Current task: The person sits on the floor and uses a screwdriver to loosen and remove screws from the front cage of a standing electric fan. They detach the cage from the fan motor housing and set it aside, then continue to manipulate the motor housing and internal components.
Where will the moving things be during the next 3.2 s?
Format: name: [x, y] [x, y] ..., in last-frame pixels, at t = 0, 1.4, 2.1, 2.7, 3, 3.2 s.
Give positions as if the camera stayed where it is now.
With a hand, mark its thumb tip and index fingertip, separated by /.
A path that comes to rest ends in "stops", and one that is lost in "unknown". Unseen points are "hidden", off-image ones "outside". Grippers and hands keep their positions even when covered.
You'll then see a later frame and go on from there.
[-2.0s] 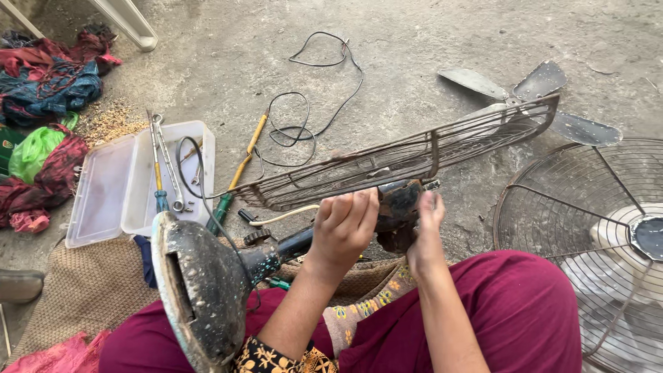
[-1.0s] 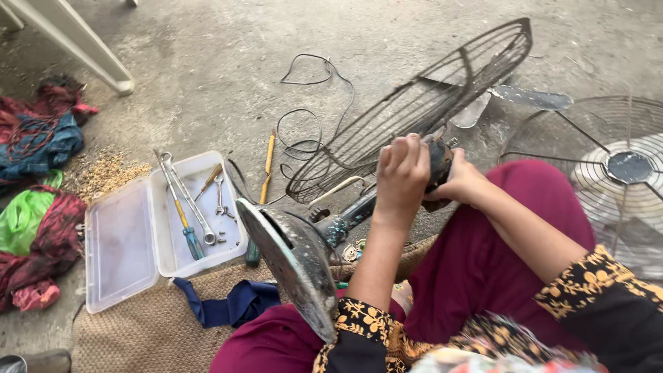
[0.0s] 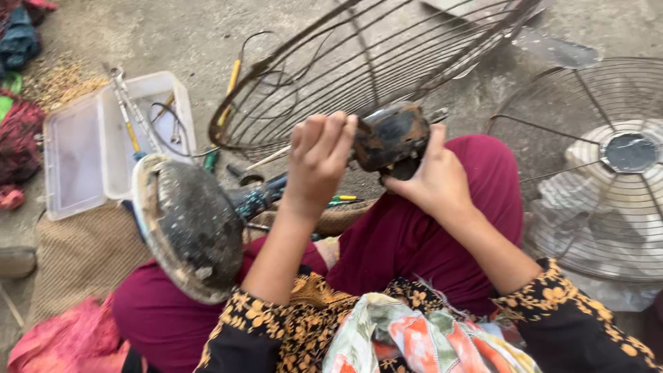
old black electric fan with wire cage: [381, 133] [362, 133] [367, 130] [371, 127] [376, 127] [383, 124]
left hand: [347, 136]/[349, 115] [335, 160]/[330, 155] [352, 145]/[352, 129] [360, 150]/[364, 132] [370, 151]/[372, 140] [373, 150]/[376, 139]
right hand: [387, 179]/[431, 132] [377, 58]/outside [380, 67]/outside [371, 66]/outside [368, 71]/outside [368, 69]/outside

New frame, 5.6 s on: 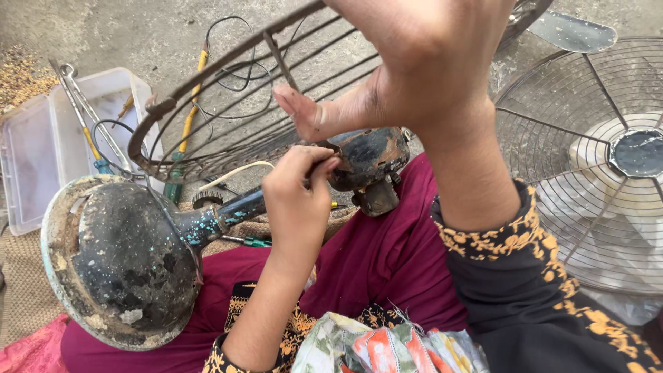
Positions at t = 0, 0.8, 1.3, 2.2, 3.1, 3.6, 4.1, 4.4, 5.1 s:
old black electric fan with wire cage: [357, 153] [348, 145] [354, 148] [359, 159] [345, 150] [346, 153] [346, 154] [344, 150] [356, 150]
left hand: [326, 161]/[326, 154] [328, 147]/[320, 155] [324, 158]/[325, 154] [338, 167]/[327, 167] [319, 155]/[313, 169] [323, 165]/[316, 174] [319, 166]/[310, 176] [319, 161]/[311, 170] [323, 156]/[314, 169]

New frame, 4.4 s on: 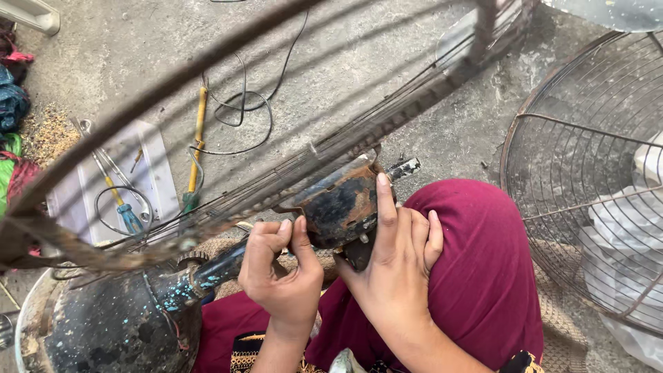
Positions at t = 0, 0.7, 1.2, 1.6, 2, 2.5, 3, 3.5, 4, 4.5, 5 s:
old black electric fan with wire cage: [329, 201] [320, 239] [312, 228] [315, 231] [314, 230] [303, 227] [296, 230] [310, 193] [333, 189] [331, 193] [342, 182]
left hand: [301, 218]/[291, 232] [303, 216]/[291, 233] [284, 222]/[276, 224] [280, 216]/[274, 222] [285, 217]/[278, 218] [279, 212]/[274, 216] [276, 213]/[263, 216] [282, 205]/[270, 208] [294, 205]/[281, 212] [257, 226]/[253, 221] [297, 266]/[292, 266]
right hand: [338, 264]/[391, 180] outside/[139, 126] outside/[58, 94] outside/[57, 84] outside/[32, 75] [21, 89]/[61, 100] outside [264, 194]/[329, 127] [347, 236]/[393, 175] [347, 234]/[386, 175] [352, 232]/[389, 171]

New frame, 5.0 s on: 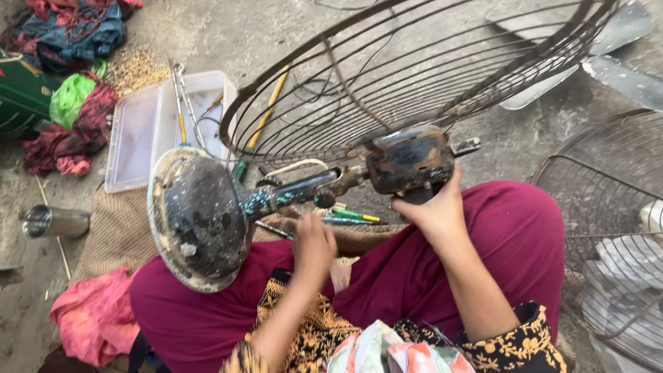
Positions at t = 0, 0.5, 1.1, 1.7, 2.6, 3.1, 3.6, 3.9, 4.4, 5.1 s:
old black electric fan with wire cage: [399, 157] [403, 153] [402, 161] [392, 150] [362, 149] [371, 143] [368, 140] [370, 140] [374, 141] [399, 149]
left hand: [331, 226]/[326, 225] [316, 200]/[312, 197] [262, 124]/[267, 120] [281, 70]/[285, 66] [349, 178]/[345, 166] [350, 188]/[348, 177] [356, 150]/[362, 126] [379, 143]/[374, 141] [385, 147]/[380, 146] [386, 151]/[391, 142]
right hand: [394, 199]/[439, 160] [398, 202]/[449, 162] [397, 205]/[450, 165] [417, 209]/[476, 157] [367, 16]/[385, 28] [385, 0]/[403, 20] [393, 1]/[407, 20] [372, 14]/[386, 28] [365, 18]/[374, 27] [379, 14]/[375, 16]

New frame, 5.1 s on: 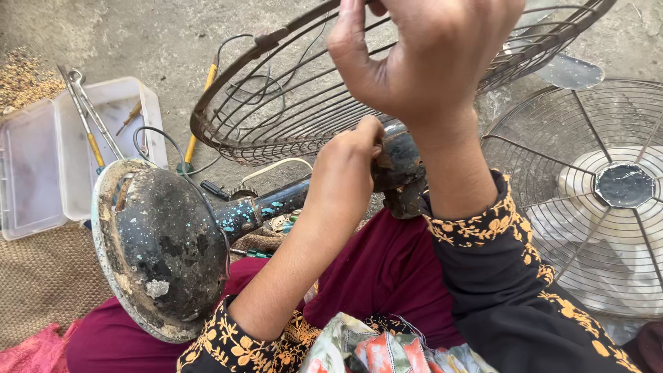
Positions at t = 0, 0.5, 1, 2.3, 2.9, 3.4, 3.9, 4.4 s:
old black electric fan with wire cage: [394, 153] [401, 151] [397, 152] [413, 155] stops
left hand: [369, 152]/[373, 143] [374, 146]/[381, 139] [378, 144]/[378, 143] [374, 157]/[388, 143] [372, 146]/[380, 137] [378, 146]/[378, 141] [372, 155]/[382, 145] [373, 147]/[369, 143]

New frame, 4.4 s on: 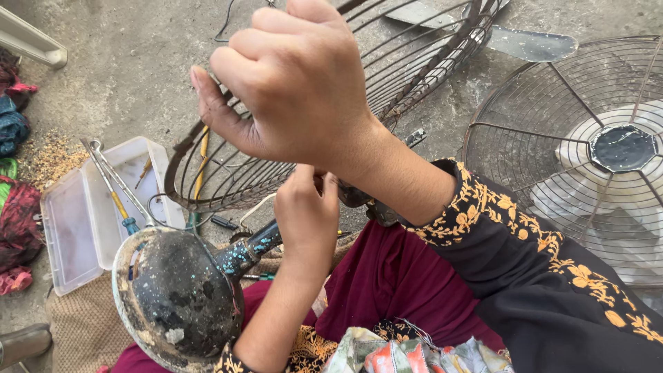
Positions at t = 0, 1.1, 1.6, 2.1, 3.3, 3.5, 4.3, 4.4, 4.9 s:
old black electric fan with wire cage: [350, 182] [351, 187] [354, 186] [356, 186] [324, 205] [317, 209] [317, 217] [316, 218] [318, 210]
small green and yellow screwdriver: hidden hidden hidden hidden [320, 235] [320, 235] [320, 235] [325, 238] [297, 218]
left hand: [331, 172]/[327, 169] [333, 179]/[326, 182] [332, 191]/[340, 190] [344, 173]/[339, 178] [290, 266]/[293, 263] [296, 262]/[298, 263] [316, 238]/[318, 235] [313, 237]/[317, 234] [298, 233]/[287, 225]
right hand: [204, 72]/[250, 91] [204, 83]/[250, 101] [204, 79]/[245, 95] [209, 87]/[257, 107] [252, 91]/[248, 89] [251, 99]/[232, 82] [248, 110]/[236, 81] [246, 112]/[231, 77] [237, 115]/[217, 71]

